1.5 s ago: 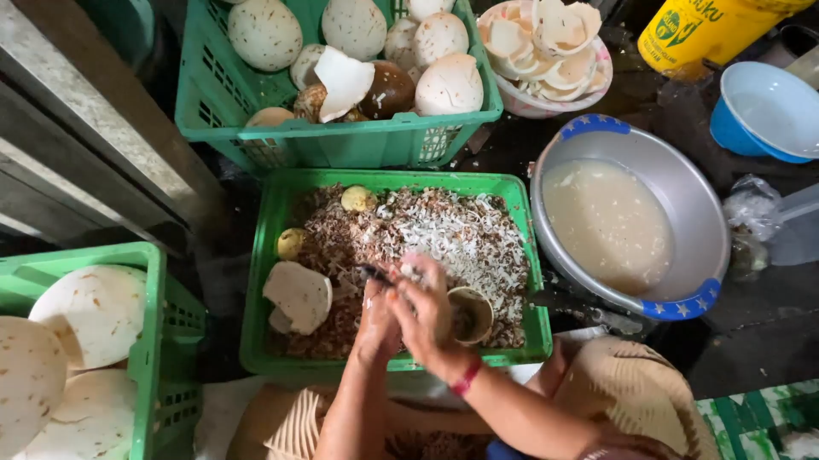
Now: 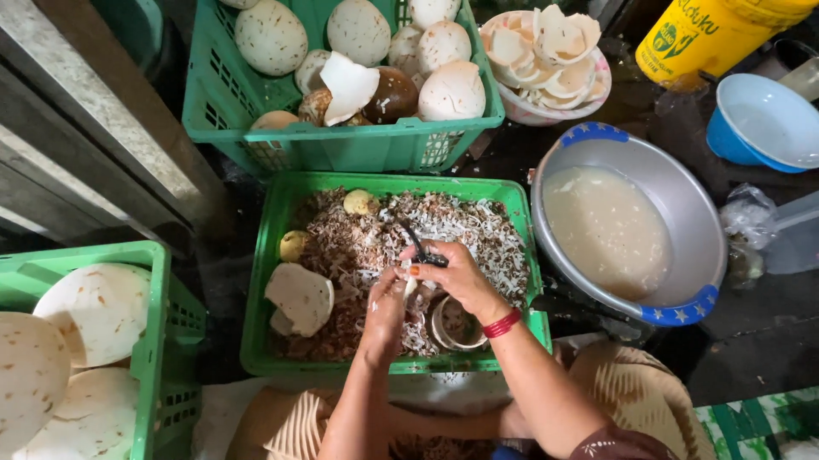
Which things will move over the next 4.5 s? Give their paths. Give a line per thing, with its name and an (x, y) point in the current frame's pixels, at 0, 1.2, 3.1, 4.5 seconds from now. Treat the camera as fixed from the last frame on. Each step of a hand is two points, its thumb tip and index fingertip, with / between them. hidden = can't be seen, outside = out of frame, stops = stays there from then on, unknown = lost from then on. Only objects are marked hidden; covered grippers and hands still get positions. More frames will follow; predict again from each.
black-handled peeler: (424, 253) (408, 240) hidden (405, 236)
small white coconut piece: (409, 289) (400, 276) (383, 283) (397, 286)
left hand: (407, 278)/(420, 280) (391, 261)/(402, 266) (364, 258)/(378, 265) (383, 275)/(379, 267)
right hand: (402, 270)/(400, 256) (402, 249)/(392, 247) outside (409, 241)/(408, 252)

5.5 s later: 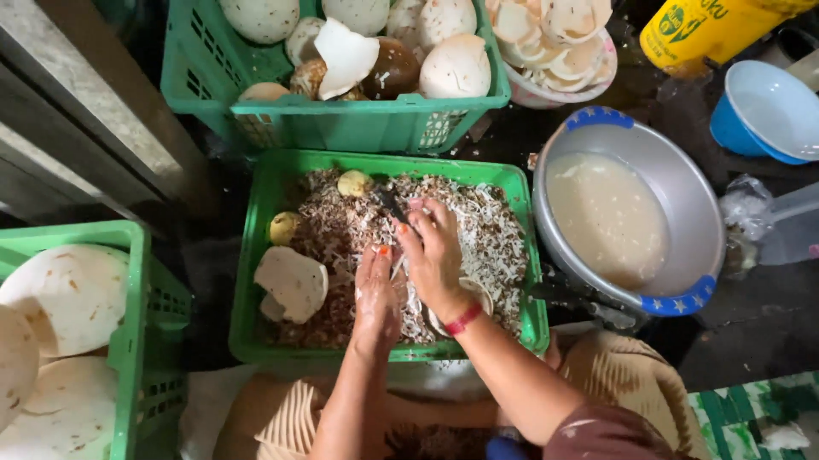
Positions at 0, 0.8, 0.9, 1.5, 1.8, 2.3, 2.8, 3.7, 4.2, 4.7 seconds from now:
black-handled peeler: (398, 213) (403, 210) (360, 255) (393, 214) (399, 213) (399, 217) (400, 221) (393, 225) (390, 216) (393, 211)
right hand: (403, 222)/(404, 227) (396, 226)/(399, 238) (375, 260)/(379, 261) (400, 224)/(402, 235) (406, 227)/(409, 239) (408, 229)/(402, 241) (407, 234)/(393, 234) (407, 232)/(403, 246) (400, 225)/(400, 238) (406, 219)/(409, 230)

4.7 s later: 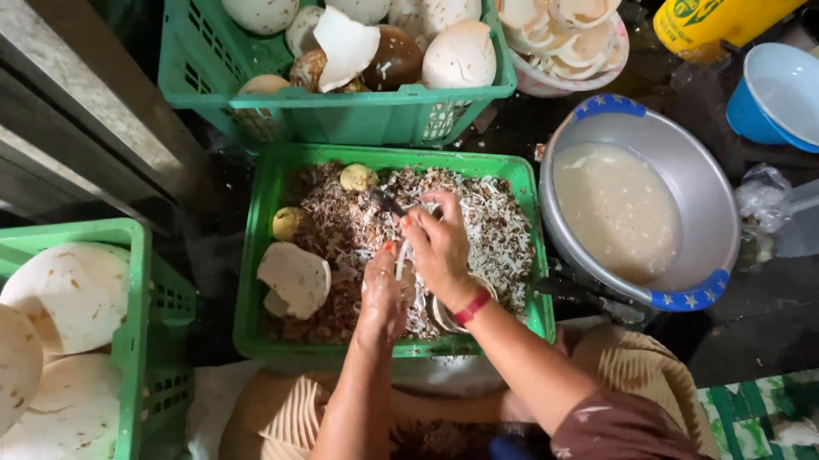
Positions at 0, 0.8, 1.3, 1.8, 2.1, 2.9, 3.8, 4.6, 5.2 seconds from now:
black-handled peeler: (394, 210) (395, 209) (391, 217) (385, 220) (399, 208) hidden (607, 205) (429, 247) (328, 270)
small white coconut piece: (402, 261) (400, 260) (399, 259) (396, 263) (400, 265) (370, 268) (391, 268) hidden hidden
left hand: (384, 247)/(390, 244) (384, 245)/(393, 244) (384, 244)/(396, 245) (383, 243)/(397, 245) (382, 243)/(398, 245) (360, 257)/(373, 255) (389, 279)/(382, 272) (532, 233)/(502, 192) (471, 208)/(466, 194)
right hand: (408, 218)/(411, 229) (408, 220)/(410, 231) (402, 226)/(405, 228) (402, 232)/(402, 244) (414, 221)/(410, 236) (486, 227)/(487, 223) (598, 210)/(598, 210) (503, 255)/(509, 242) (657, 323)/(663, 315)

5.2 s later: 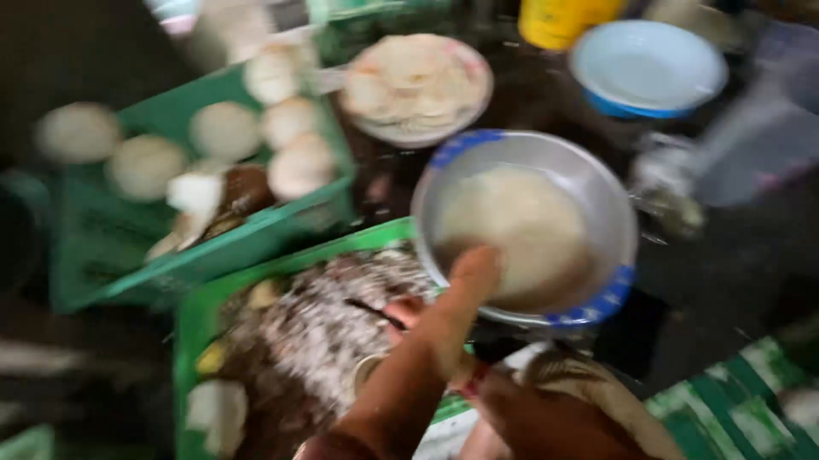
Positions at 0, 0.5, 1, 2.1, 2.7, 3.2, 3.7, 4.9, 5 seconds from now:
black-handled peeler: (381, 316) hidden hidden (507, 304) (451, 262) (498, 291) (510, 313) (489, 300) (453, 322)
large curved coconut piece with brown skin: (219, 411) (219, 411) (219, 411) (219, 411) (344, 311) (386, 290) (488, 359) (480, 362) (470, 370)
left hand: (505, 262)/(501, 249) (530, 273)/(524, 275) (558, 294)/(557, 289) (437, 264)/(439, 245) (355, 318)/(322, 304) (334, 280)/(346, 278) (480, 376)/(472, 329) (489, 376)/(473, 320) (486, 378)/(474, 321)

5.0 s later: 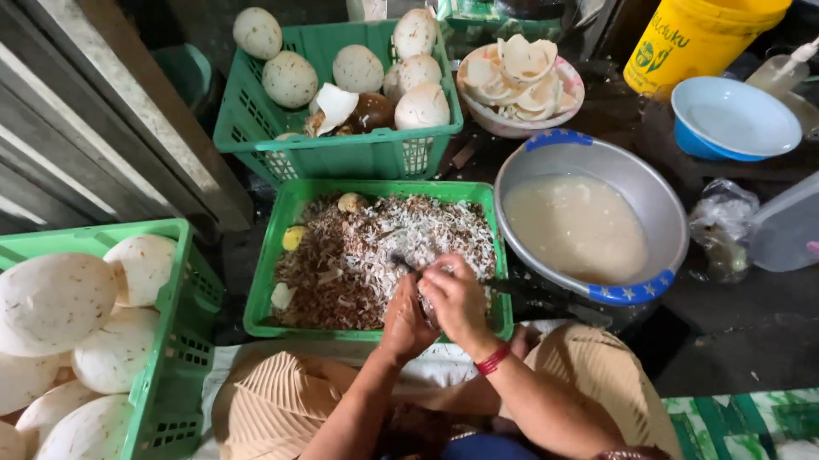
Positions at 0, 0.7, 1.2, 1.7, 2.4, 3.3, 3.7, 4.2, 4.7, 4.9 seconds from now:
black-handled peeler: (409, 267) (435, 244) (428, 238) (424, 242) (398, 279) (396, 271) (422, 251) (436, 247) (428, 268) (402, 289)
large curved coconut piece with brown skin: (427, 304) (434, 297) (431, 293) (432, 293) (427, 281) (426, 290) (426, 294) (436, 292) (423, 295) (421, 296)
left hand: (440, 317)/(429, 265) (435, 309)/(425, 271) (433, 310)/(421, 263) (431, 312)/(428, 267) (452, 316)/(425, 269) (444, 327)/(431, 283) (447, 332)/(424, 270) (459, 331)/(423, 274) (453, 318)/(424, 278) (445, 318)/(428, 284)
right hand: (428, 267)/(430, 272) (437, 262)/(441, 262) (434, 261)/(438, 263) (427, 260)/(430, 261) (418, 278)/(421, 275) (413, 281)/(413, 278) (428, 266)/(431, 271) (438, 265)/(440, 264) (428, 280)/(432, 277) (421, 287)/(422, 285)

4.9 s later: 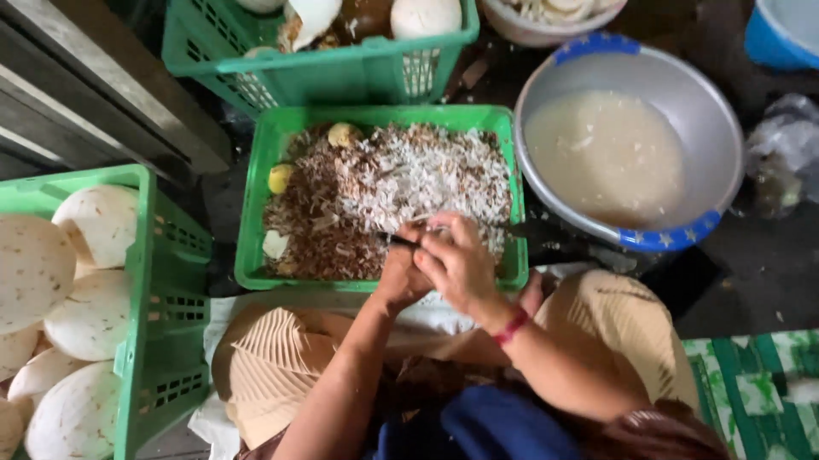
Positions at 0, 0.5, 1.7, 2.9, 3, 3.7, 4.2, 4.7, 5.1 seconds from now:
black-handled peeler: (406, 241) (421, 215) hidden (431, 203) (443, 201) (429, 212) (427, 204) (416, 204) (408, 204)
left hand: (453, 272)/(434, 233) (465, 267)/(427, 220) (442, 281)/(426, 227) (448, 278)/(432, 219) (441, 280)/(432, 218) (435, 275)/(431, 219) (442, 272)/(427, 218) stops
right hand: (427, 240)/(428, 237) (434, 218)/(437, 226) (427, 232)/(429, 225) (440, 217)/(440, 218) (442, 216)/(444, 222) (440, 220)/(445, 221) (439, 216)/(441, 225) (431, 227)/(433, 226) (424, 227)/(427, 230)

